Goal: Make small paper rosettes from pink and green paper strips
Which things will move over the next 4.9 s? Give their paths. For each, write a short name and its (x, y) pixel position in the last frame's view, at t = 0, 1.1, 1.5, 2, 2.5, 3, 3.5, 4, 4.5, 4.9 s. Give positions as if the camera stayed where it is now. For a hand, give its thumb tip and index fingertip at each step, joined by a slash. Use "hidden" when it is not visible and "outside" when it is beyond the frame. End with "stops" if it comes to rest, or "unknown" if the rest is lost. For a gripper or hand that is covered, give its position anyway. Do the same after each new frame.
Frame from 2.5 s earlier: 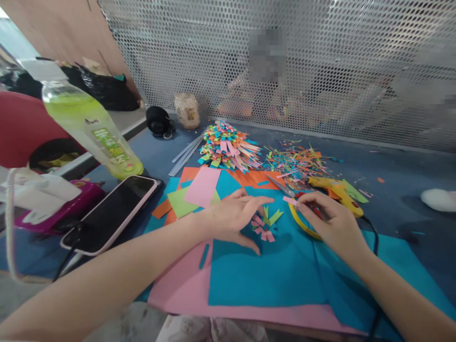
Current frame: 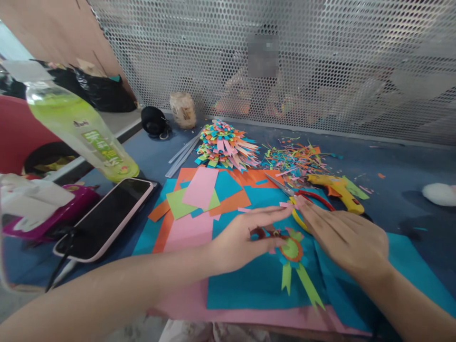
paper rosette with green tails: (291, 250) (290, 252) (290, 257) (276, 221) (276, 219) (275, 219) (274, 215) (281, 222) stops
small pink paper strip: (287, 203) (288, 203) (298, 197) (305, 196) (309, 202) (305, 202) (304, 208) (294, 225) (289, 225) (287, 225)
left hand: (286, 245)/(296, 211) (287, 247)/(296, 211) (287, 251)/(301, 220) (271, 220)/(274, 194) (274, 218)/(272, 206) (275, 218)/(267, 208) (267, 215)/(268, 209) (266, 228)/(277, 232) (264, 229)/(277, 229) (264, 226)/(277, 228)
right hand: (313, 221)/(290, 210) (297, 206)/(290, 210) (306, 199)/(302, 207) (318, 194)/(314, 199) (324, 202)/(319, 207) (313, 205)/(309, 204) (312, 210)/(307, 209) (311, 236)/(301, 229) (312, 241)/(296, 233) (307, 239)/(292, 232)

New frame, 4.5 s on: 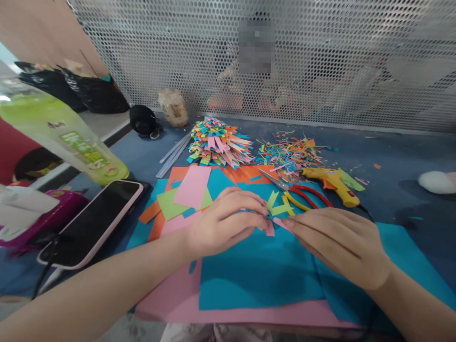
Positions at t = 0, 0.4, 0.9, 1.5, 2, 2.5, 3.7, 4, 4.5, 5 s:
small pink paper strip: (280, 221) (278, 222) (282, 208) (282, 211) (282, 211) (282, 209) (280, 213) (283, 232) (283, 236) (286, 238)
left hand: (254, 226)/(266, 227) (255, 223)/(266, 225) (263, 214)/(262, 204) (266, 217)/(264, 206) (266, 217)/(263, 208) (266, 216)/(262, 207) (263, 217)/(264, 212) (255, 229)/(269, 232) (259, 234)/(267, 241) (267, 239)/(271, 241)
right hand: (304, 237)/(286, 230) (299, 235)/(283, 229) (291, 211)/(284, 210) (285, 211)/(282, 215) (285, 212)/(283, 217) (284, 213)/(281, 214) (282, 216)/(278, 216) (293, 216)/(286, 214) (280, 223)/(287, 237) (275, 230)/(286, 229)

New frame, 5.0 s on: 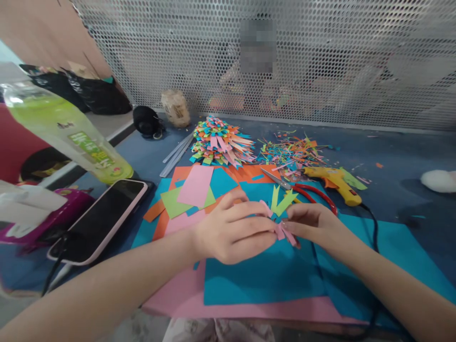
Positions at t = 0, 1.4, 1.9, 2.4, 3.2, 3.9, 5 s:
paper rosette with green tails: (276, 219) (237, 171) (248, 182) (255, 191) (255, 191) (253, 193) (249, 186)
small pink paper strip: (289, 235) hidden hidden (268, 192) (269, 203) (269, 205) (265, 198)
yellow hot glue gun: (336, 181) (336, 181) (338, 178) (349, 167) (347, 166) (344, 165) (344, 164)
left hand: (270, 235)/(274, 237) (234, 175)/(232, 170) (241, 184)/(242, 181) (247, 194)/(250, 190) (241, 204)/(249, 207) (240, 206)/(245, 211) (240, 197)/(241, 202)
right hand: (278, 227)/(289, 227) (294, 220)/(309, 223) (328, 178)/(344, 181) (340, 172)/(363, 172) unknown

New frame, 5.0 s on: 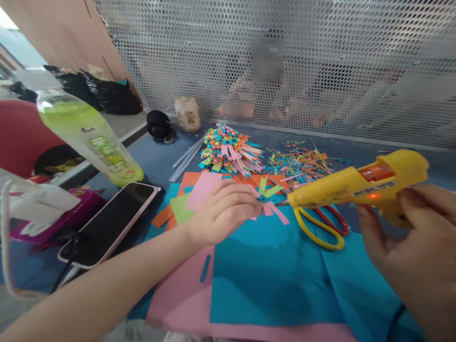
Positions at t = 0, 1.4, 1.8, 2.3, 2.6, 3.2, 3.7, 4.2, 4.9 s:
paper rosette with green tails: (264, 200) (258, 193) (250, 183) (263, 200) (273, 214) (277, 219) stops
small pink paper strip: (280, 215) (273, 204) (266, 191) (276, 213) (285, 228) (289, 232) stops
yellow hot glue gun: (367, 187) (364, 188) (345, 171) (348, 191) (355, 197) stops
left hand: (252, 211)/(255, 216) (251, 204)/(254, 204) (246, 191)/(247, 189) (255, 216)/(259, 219) (267, 238)/(271, 241) (270, 241)/(275, 246) (269, 242)/(276, 248) (268, 241)/(275, 247) (271, 243)/(276, 249)
right hand: (352, 205)/(378, 177) (348, 207)/(391, 180) (347, 198)/(374, 169) (334, 191)/(346, 189) (295, 228)/(290, 226) (296, 230)/(290, 233) (299, 227)/(298, 231) (298, 229)/(291, 227) (299, 225)/(296, 227)

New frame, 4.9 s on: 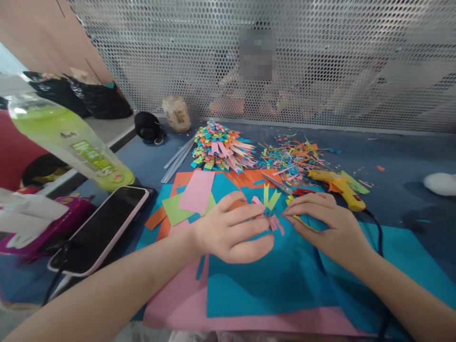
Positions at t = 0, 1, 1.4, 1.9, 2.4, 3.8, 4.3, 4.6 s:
paper rosette with green tails: (269, 214) (257, 198) (251, 190) (265, 208) (266, 213) (271, 220) stops
small pink paper strip: (280, 226) (276, 210) (264, 184) (273, 192) (274, 215) (284, 224) (283, 225) (280, 221)
left hand: (262, 236)/(267, 241) (250, 207)/(255, 206) (247, 195)/(237, 183) (260, 204)/(249, 194) (258, 220)/(261, 212) (260, 231)/(268, 234) (257, 231)/(269, 233) (264, 224)/(266, 217)
right hand: (290, 216)/(287, 218) (306, 176)/(301, 179) (288, 199)/(289, 201) (285, 226)/(279, 216) (287, 222)/(280, 202) (291, 225)/(283, 220) (291, 226)/(284, 225) (292, 224)/(287, 219)

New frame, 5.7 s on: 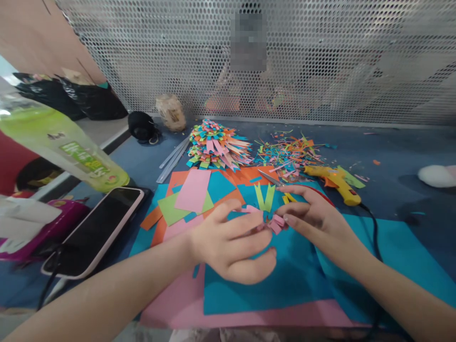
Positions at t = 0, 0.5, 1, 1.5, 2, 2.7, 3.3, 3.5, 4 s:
small pink paper strip: (279, 220) (284, 225) (283, 225) (281, 224) (277, 203) (282, 214) (282, 215) (282, 213) (279, 210)
left hand: (267, 253)/(268, 257) (269, 261)/(273, 263) (263, 254)/(269, 265) (268, 257)/(274, 260) (259, 209)/(249, 196) (267, 217)/(255, 200) (268, 219)/(256, 201) (268, 217)/(256, 200) (265, 213)/(252, 198)
right hand: (284, 213)/(281, 192) (281, 222)/(282, 192) (283, 221)/(283, 191) (281, 226)/(279, 194) (293, 205)/(294, 185) (285, 212)/(284, 192) (283, 214)/(284, 193) (287, 208)/(284, 191) (281, 215)/(282, 193)

